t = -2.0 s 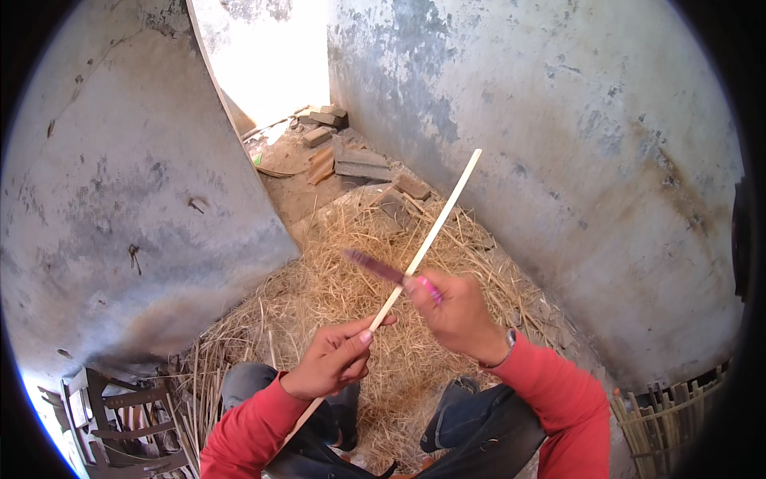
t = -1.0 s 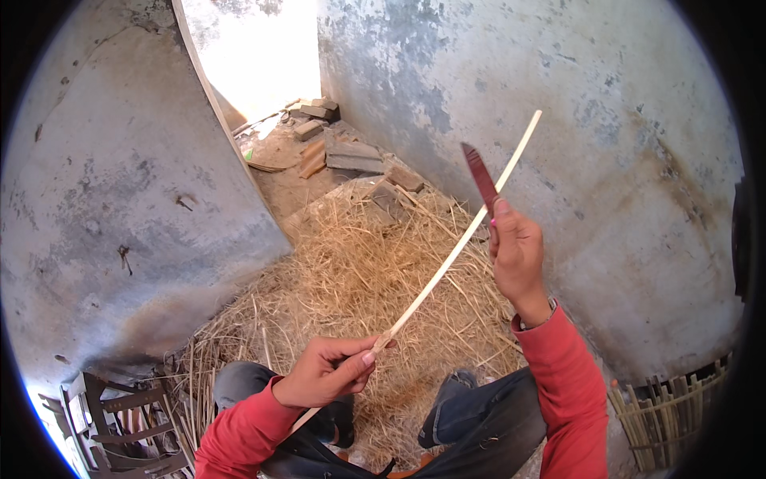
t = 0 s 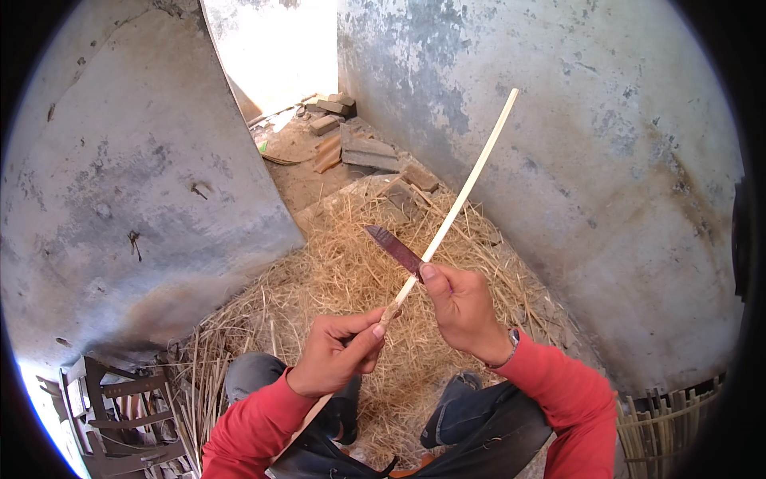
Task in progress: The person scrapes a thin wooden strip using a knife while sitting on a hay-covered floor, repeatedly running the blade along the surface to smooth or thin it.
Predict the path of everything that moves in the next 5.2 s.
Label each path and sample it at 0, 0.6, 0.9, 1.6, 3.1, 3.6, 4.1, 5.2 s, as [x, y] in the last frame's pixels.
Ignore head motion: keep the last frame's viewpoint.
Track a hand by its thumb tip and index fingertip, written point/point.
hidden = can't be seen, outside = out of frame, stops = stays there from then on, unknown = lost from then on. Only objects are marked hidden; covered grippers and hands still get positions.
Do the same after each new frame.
thin pale wooden strip: [410, 284] [405, 282] [402, 280] [402, 295] [413, 285] [403, 280] [416, 305] [405, 302]
knife with pink handle: [414, 266] [395, 288] [398, 281] [398, 305] [454, 253] [410, 291] [564, 193] [497, 206]
left hand: [379, 330]/[395, 310] [377, 325]/[395, 308] [372, 324]/[392, 307] [389, 323]/[398, 323] [395, 335]/[412, 316] [375, 328]/[392, 306] [374, 369]/[389, 342] [379, 345]/[394, 337]
right hand: [423, 270]/[419, 285] [404, 292]/[399, 318] [412, 278]/[421, 325] [411, 315]/[408, 311] [461, 251]/[459, 272] [408, 297]/[433, 312] [564, 190]/[553, 229] [482, 209]/[498, 240]

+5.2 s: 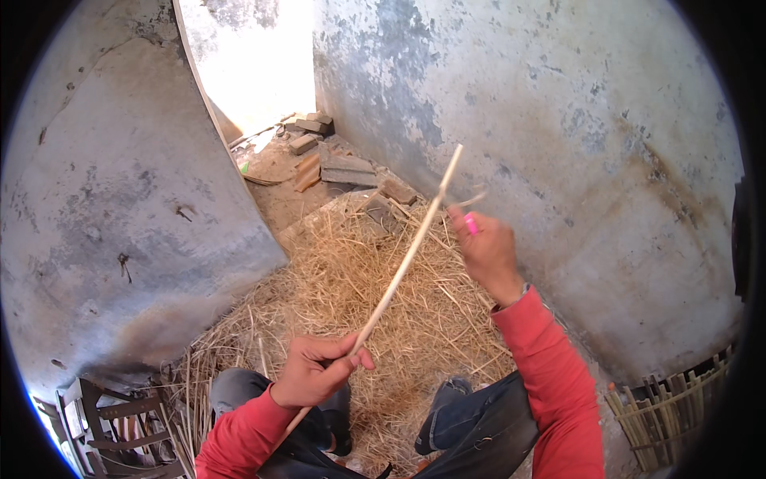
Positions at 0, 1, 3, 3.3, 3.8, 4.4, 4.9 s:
thin pale wooden strip: [379, 310] [390, 335] [353, 319] [358, 320] [359, 322] [356, 341] [370, 351]
knife with pink handle: [464, 213] [478, 224] [387, 316] [386, 298] [402, 267] [466, 198] [509, 178]
left hand: [356, 352]/[370, 344] [375, 370]/[389, 338] [344, 347]/[357, 313] [347, 350]/[365, 318] [349, 345]/[369, 316] [356, 355]/[380, 324] [360, 367]/[384, 342]
right hand: [449, 217]/[469, 245] [445, 243]/[448, 263] [386, 327]/[411, 327] [375, 320]/[406, 319] [394, 281]/[422, 287] [463, 186]/[474, 210] [479, 190]/[476, 205]

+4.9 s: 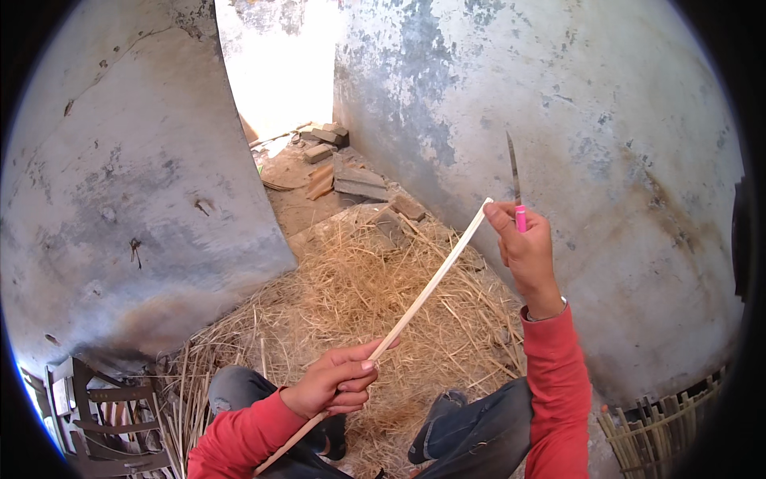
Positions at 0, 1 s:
thin pale wooden strip: [382, 348] [352, 370]
knife with pink handle: [518, 198] [414, 271]
left hand: [371, 364]/[394, 343] [369, 349]/[382, 327]
right hand: [491, 207]/[487, 220] [410, 280]/[438, 290]

